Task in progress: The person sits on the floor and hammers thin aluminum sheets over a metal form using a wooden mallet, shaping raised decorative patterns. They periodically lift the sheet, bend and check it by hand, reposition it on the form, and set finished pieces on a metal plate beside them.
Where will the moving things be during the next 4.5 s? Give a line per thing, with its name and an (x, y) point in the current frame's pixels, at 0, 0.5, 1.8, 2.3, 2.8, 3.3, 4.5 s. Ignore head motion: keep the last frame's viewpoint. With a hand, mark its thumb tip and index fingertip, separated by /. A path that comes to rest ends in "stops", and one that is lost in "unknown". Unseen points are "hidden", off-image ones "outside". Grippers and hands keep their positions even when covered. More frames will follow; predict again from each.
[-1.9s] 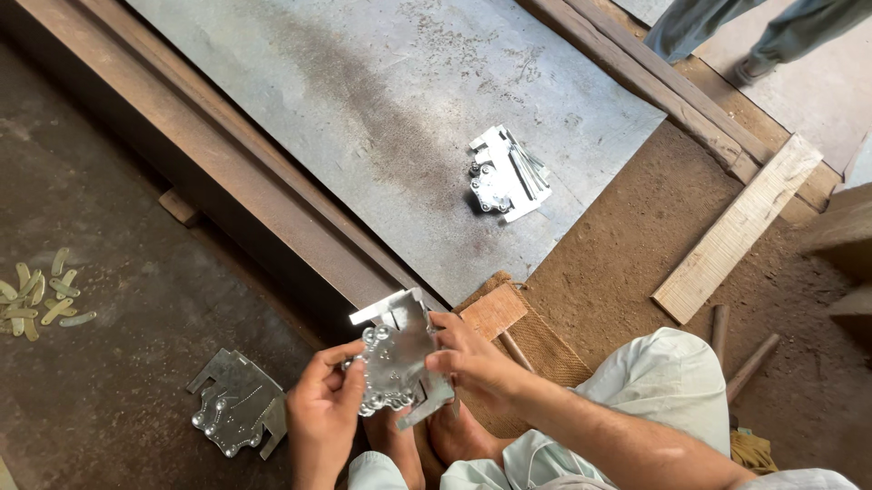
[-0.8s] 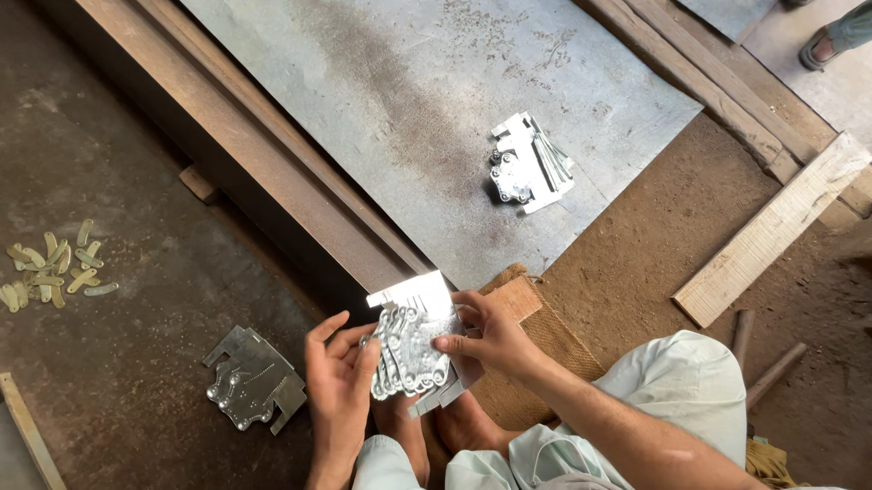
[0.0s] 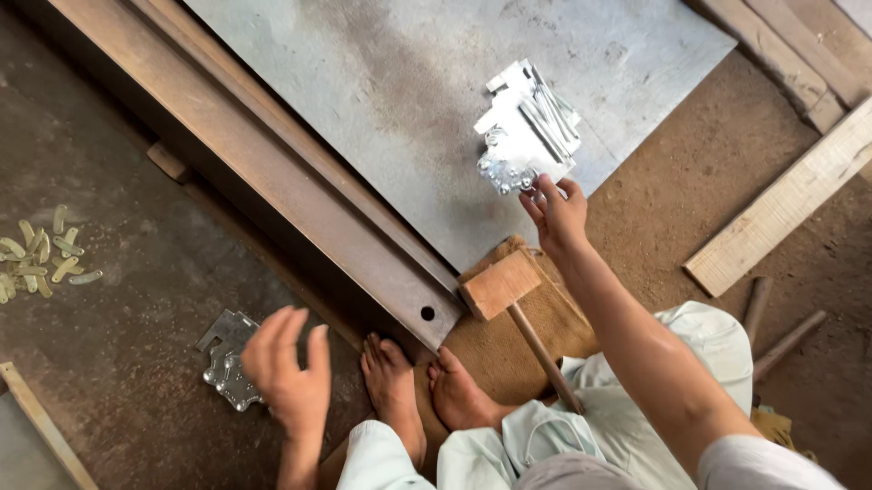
embossed aluminum cutout stack: (519, 147) (487, 142) stops
embossed aluminum cutout stack: (229, 357) (234, 365) (323, 321) (321, 322) (327, 313) (328, 312) (331, 302)
wooden mallet: (508, 298) (508, 298) (508, 298) (505, 275) (453, 236) (450, 223) (449, 201)
left hand: (324, 326)/(298, 311) (271, 363)/(217, 391) (398, 326)/(326, 283) (395, 323)/(321, 277) (396, 322)/(324, 274) stops
right hand: (539, 179)/(541, 176) (521, 172)/(535, 159) (406, 294)/(397, 271) (544, 347)/(550, 351) (505, 318)/(512, 321) (465, 296)/(475, 294) (485, 280)/(501, 300)

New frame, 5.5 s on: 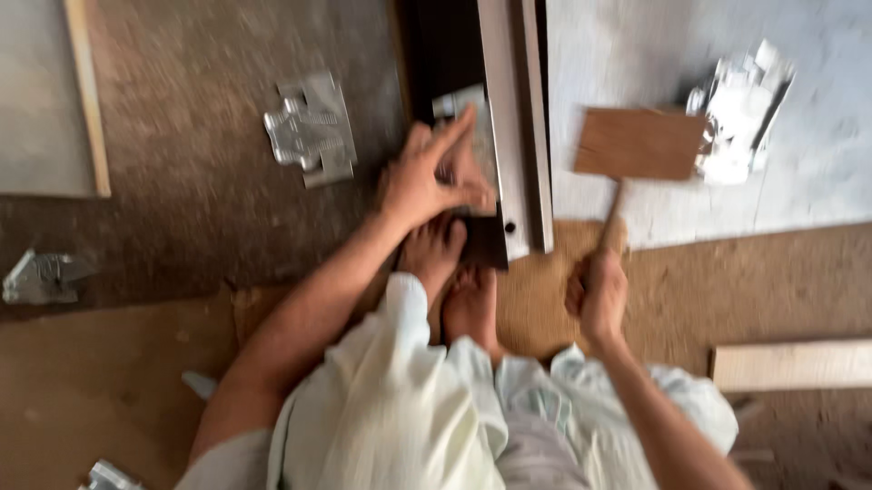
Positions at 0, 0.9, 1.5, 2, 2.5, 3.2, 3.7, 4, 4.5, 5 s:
wooden mallet: (635, 158) (588, 203) (658, 185) (592, 149) (728, 132) (846, 219) (615, 109) (634, 95) (703, 156) (675, 193)
left hand: (483, 206)/(467, 112) (487, 210)/(465, 111) (489, 205)/(468, 107) (484, 205)/(468, 107) (486, 201)/(474, 107) (491, 180)/(479, 95) (494, 180)/(480, 91) (493, 177)/(478, 95) (468, 134)/(422, 104) (463, 132)/(428, 123)
right hand: (631, 256)/(595, 280) (575, 292)/(585, 305) (597, 285)/(599, 293) (577, 261)/(578, 261) (612, 262)/(595, 275) (653, 279)/(615, 286) (589, 233)/(580, 253) (607, 222)/(589, 246) (632, 304)/(628, 309) (602, 286)/(612, 299)

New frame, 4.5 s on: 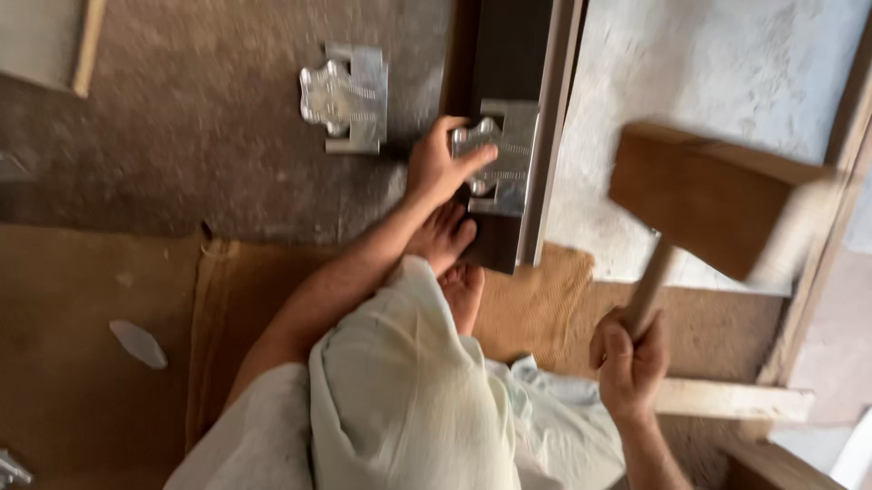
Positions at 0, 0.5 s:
wooden mallet: (703, 211) (674, 236)
left hand: (504, 146)/(463, 108) (498, 144)/(466, 126)
right hand: (616, 323)/(612, 326) (593, 303)/(597, 317)

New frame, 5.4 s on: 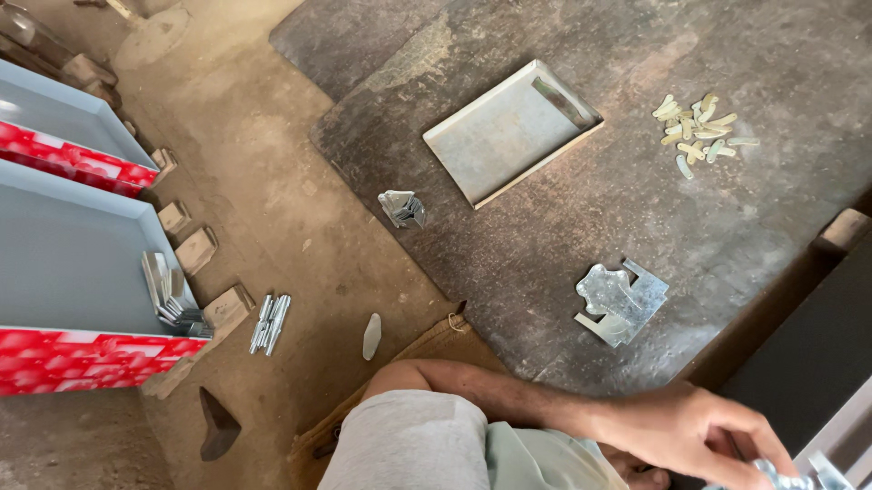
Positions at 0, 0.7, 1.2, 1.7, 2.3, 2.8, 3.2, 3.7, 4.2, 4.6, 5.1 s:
embossed aluminum cutout stack: (807, 476) (767, 466) outside outside outside stops
embossed aluminum cutout stack: (621, 302) (621, 302) (621, 302) (621, 302) (686, 370) (724, 442) (733, 457) (724, 447) (728, 447) (736, 451) (740, 449)
left hand: (748, 488)/(763, 472) (730, 461)/(733, 420) outside (642, 337)/(593, 281) (666, 350)/(662, 326) (721, 432)/(725, 414) (726, 459)/(719, 438) (722, 477)/(736, 396) outside/(768, 427) outside/(777, 429) outside/(790, 428)

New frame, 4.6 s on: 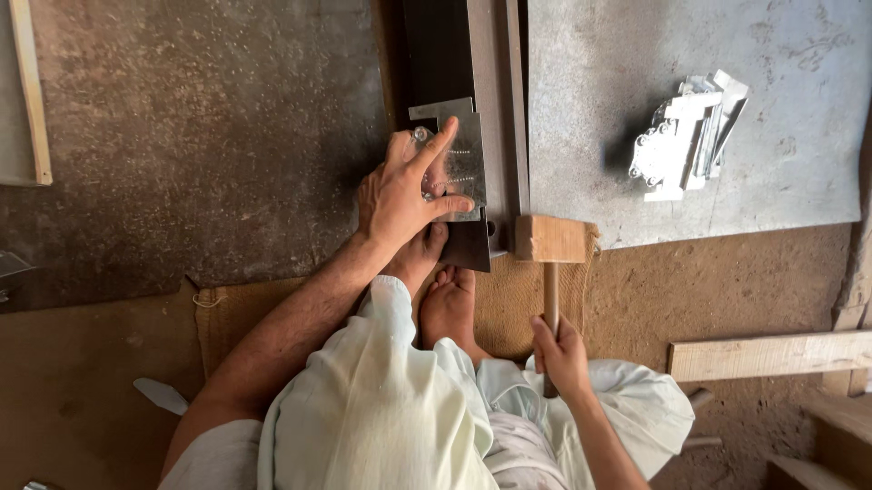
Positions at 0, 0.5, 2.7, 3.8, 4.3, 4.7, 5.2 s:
embossed aluminum cutout stack: (451, 161) (450, 159) (445, 161) (448, 149) (438, 145) (441, 116) (446, 136)
wooden mallet: (553, 255) (558, 195) (774, 204) (714, 158) (512, 255) (537, 212) (586, 125)
left hand: (470, 214)/(452, 122) (472, 210)/(455, 115) (460, 194)/(450, 112) (465, 191)/(457, 106) (466, 169)/(466, 88) (469, 160)/(470, 78) (452, 176)/(449, 87)
right hand: (539, 316)/(540, 325) (557, 274)/(559, 283) (640, 311)/(623, 325) (584, 233)/(567, 249) (512, 331)/(522, 342) unknown

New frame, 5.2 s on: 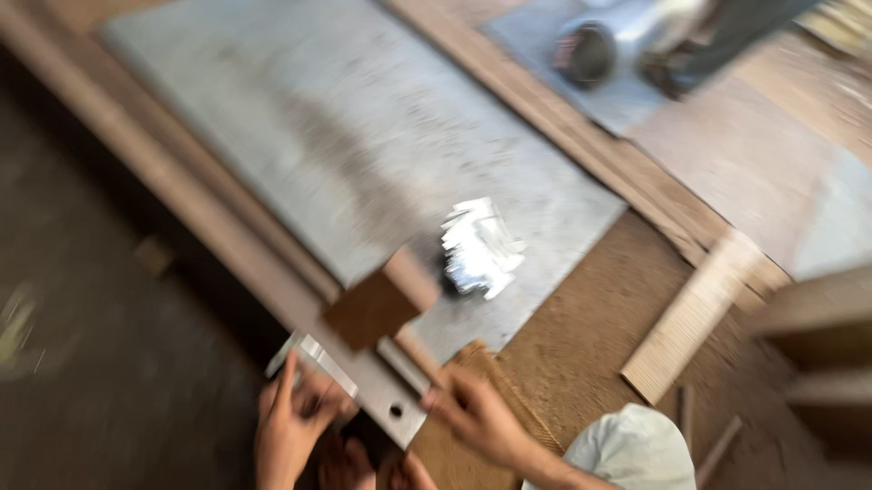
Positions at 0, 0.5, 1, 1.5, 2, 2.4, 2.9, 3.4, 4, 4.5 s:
wooden mallet: (384, 309) (388, 281) (471, 308) (474, 285) (407, 306) (487, 290) (468, 269) (428, 270) (432, 285) (361, 316)
left hand: (340, 400)/(291, 346) (348, 411)/(289, 358) (349, 405)/(288, 349) (353, 407)/(286, 349) (358, 410)/(290, 356) (361, 410)/(293, 361) (360, 408)/(293, 357) (357, 409)/(294, 356) (350, 403)/(283, 347) (346, 392)/(293, 341)
right hand: (436, 402)/(445, 403) (424, 348)/(428, 366) (476, 380)/(468, 396) (457, 345)/(454, 382) (435, 369)/(449, 393) (484, 414)/(487, 420) (501, 386)/(492, 405) (449, 385)/(452, 390) (455, 379)/(458, 397) (441, 375)/(440, 397)

